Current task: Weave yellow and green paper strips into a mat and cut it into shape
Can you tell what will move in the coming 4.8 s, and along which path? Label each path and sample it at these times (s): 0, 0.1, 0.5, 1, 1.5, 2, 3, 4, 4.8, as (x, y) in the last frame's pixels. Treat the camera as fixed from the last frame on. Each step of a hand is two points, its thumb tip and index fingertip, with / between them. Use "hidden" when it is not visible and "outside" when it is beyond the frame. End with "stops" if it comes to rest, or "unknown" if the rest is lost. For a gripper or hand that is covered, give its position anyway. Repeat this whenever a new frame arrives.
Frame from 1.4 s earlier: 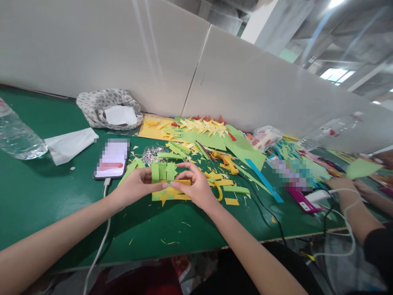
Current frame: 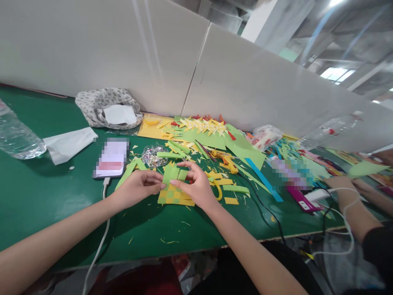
yellow and green woven paper mat: (174, 186) (174, 186) (171, 185) (169, 185) (169, 186) (166, 185) (164, 185) (161, 174) (163, 181)
left hand: (167, 186)/(164, 183) (167, 189)/(165, 184) (165, 186)/(158, 184) (166, 188)/(155, 188) (167, 189)/(159, 188) (167, 184)/(158, 185) (164, 187)/(155, 189) (161, 173)/(159, 169) (167, 182)/(164, 179)
right hand: (171, 182)/(177, 166) (169, 182)/(177, 166) (175, 181)/(179, 164) (172, 181)/(177, 165) (172, 180)/(176, 165) (170, 182)/(175, 165) (170, 187)/(176, 164) (177, 175)/(184, 159) (169, 186)/(172, 170)

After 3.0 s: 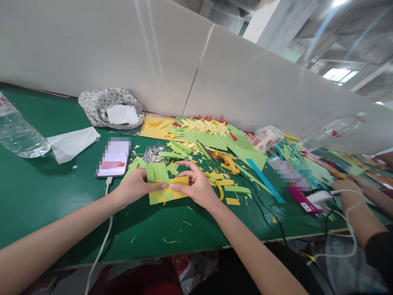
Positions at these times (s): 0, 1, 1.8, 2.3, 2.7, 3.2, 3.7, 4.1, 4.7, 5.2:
yellow and green woven paper mat: (166, 184) (163, 174) (165, 181) (169, 173) (170, 174) (168, 175) (165, 171) (160, 163) stops
left hand: (167, 187)/(157, 189) (163, 173)/(161, 169) (169, 182)/(167, 179) (170, 187)/(170, 173) (169, 189)/(172, 175) (168, 191)/(170, 182) (167, 186)/(166, 181) (167, 178)/(167, 172) (168, 179)/(168, 172) (169, 181)/(169, 175)
right hand: (172, 187)/(178, 165) (179, 175)/(186, 159) (171, 186)/(174, 170) (175, 181)/(179, 174) (175, 183)/(183, 177) (173, 184)/(181, 180) (183, 171)/(189, 161) (176, 175)/(175, 174) (173, 174)/(176, 173) (173, 176)/(175, 175)

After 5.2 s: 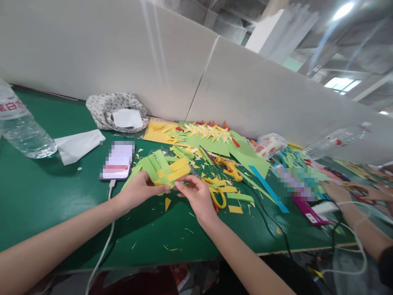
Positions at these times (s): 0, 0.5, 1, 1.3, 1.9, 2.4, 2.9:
yellow and green woven paper mat: (164, 170) (166, 172) (174, 193) (174, 190) (172, 189) (168, 186) (167, 190)
left hand: (172, 187)/(171, 180) (170, 190)/(170, 187) (173, 205)/(164, 202) (171, 188)/(157, 192) (171, 190)/(164, 191) (170, 184)/(166, 186) (170, 186)/(168, 188)
right hand: (176, 181)/(178, 181) (194, 172)/(200, 167) (178, 185)/(189, 177) (180, 183)/(190, 176) (177, 184)/(187, 176) (175, 187)/(181, 173) (173, 192)/(177, 178)

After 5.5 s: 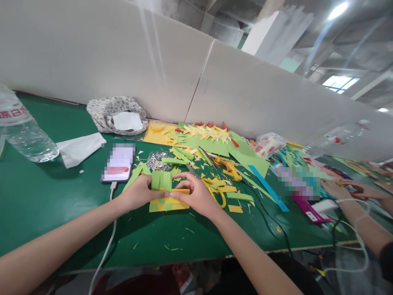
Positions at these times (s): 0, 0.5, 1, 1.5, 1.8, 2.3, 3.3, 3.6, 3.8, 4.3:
yellow and green woven paper mat: (167, 193) (145, 158) (146, 159) (165, 180) (168, 195) (169, 197) stops
left hand: (169, 193)/(159, 195) (148, 155)/(146, 151) (152, 158)/(147, 152) (167, 182)/(164, 177) (170, 196)/(162, 190) (164, 201)/(158, 202) (167, 210)/(154, 207) (168, 210)/(155, 206) (168, 211)/(156, 205) (159, 204)/(165, 204)
right hand: (170, 194)/(173, 179) (163, 218)/(153, 207) (180, 262)/(171, 258) (191, 169)/(189, 168) (171, 199)/(174, 182) (175, 199)/(175, 189) (169, 197)/(164, 188) (171, 200)/(162, 191) (177, 201)/(167, 185) (177, 204)/(166, 184)

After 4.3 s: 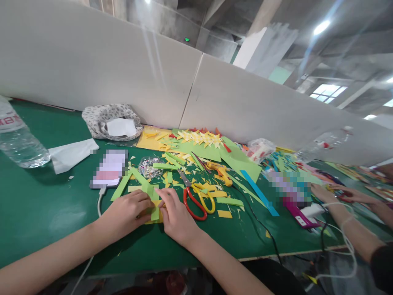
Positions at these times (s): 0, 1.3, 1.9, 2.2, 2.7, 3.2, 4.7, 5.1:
yellow hot glue gun: (220, 172) (182, 179) (179, 182) (179, 181) (179, 181) (179, 180) (181, 177) (185, 175)
left hand: (147, 210)/(153, 209) (153, 211)/(152, 212) (152, 208)/(154, 210) (152, 207)/(154, 209) (153, 209)/(151, 211) (153, 209)/(152, 211) (155, 212)/(155, 208) (155, 212)/(154, 210)
right hand: (164, 209)/(153, 189) (184, 189)/(187, 170) (183, 187)/(185, 172) (183, 187)/(184, 173) (183, 187)/(184, 174) (182, 189)/(185, 172) (181, 187)/(190, 170) (185, 183)/(194, 169)

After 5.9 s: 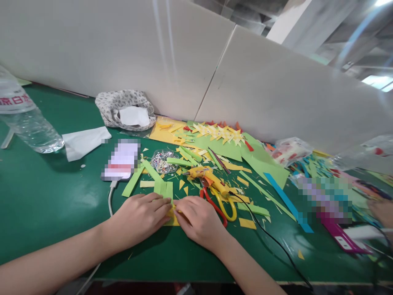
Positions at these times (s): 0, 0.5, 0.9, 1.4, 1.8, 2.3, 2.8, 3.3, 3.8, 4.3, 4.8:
yellow and green woven paper mat: (170, 207) (163, 207) (162, 207) (161, 207) (162, 199) (177, 192) (163, 207) (162, 208) (163, 207) (168, 211) (165, 206)
left hand: (169, 216)/(171, 208) (158, 189)/(159, 188) (160, 206)/(151, 206) (156, 204)/(151, 206) (156, 187)/(156, 193) (160, 177)/(160, 163) (160, 192)/(160, 175) (159, 194)/(163, 188) (157, 198)/(157, 191) (161, 199)/(161, 191) (157, 208)/(159, 209)
right hand: (177, 212)/(174, 210) (175, 207)/(170, 207) (168, 201)/(165, 202) (163, 227)/(163, 212) (174, 209)/(166, 207) (183, 196)/(184, 184) (190, 209)/(186, 191) (186, 204)/(183, 205) (171, 200)/(177, 196) (171, 203)/(174, 196) (171, 212)/(169, 216)

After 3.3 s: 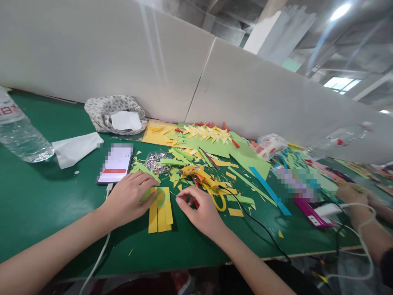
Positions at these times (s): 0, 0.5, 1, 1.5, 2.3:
yellow and green woven paper mat: (158, 205) (159, 204) (164, 207) (161, 203) (169, 205)
left hand: (154, 192)/(158, 187) (153, 196)/(152, 191) (157, 196)/(156, 189) (153, 205)/(156, 206) (159, 217)/(169, 219)
right hand: (179, 199)/(178, 200) (166, 198)/(172, 193) (166, 200)/(169, 194) (167, 208)/(165, 212) (176, 209)/(177, 203)

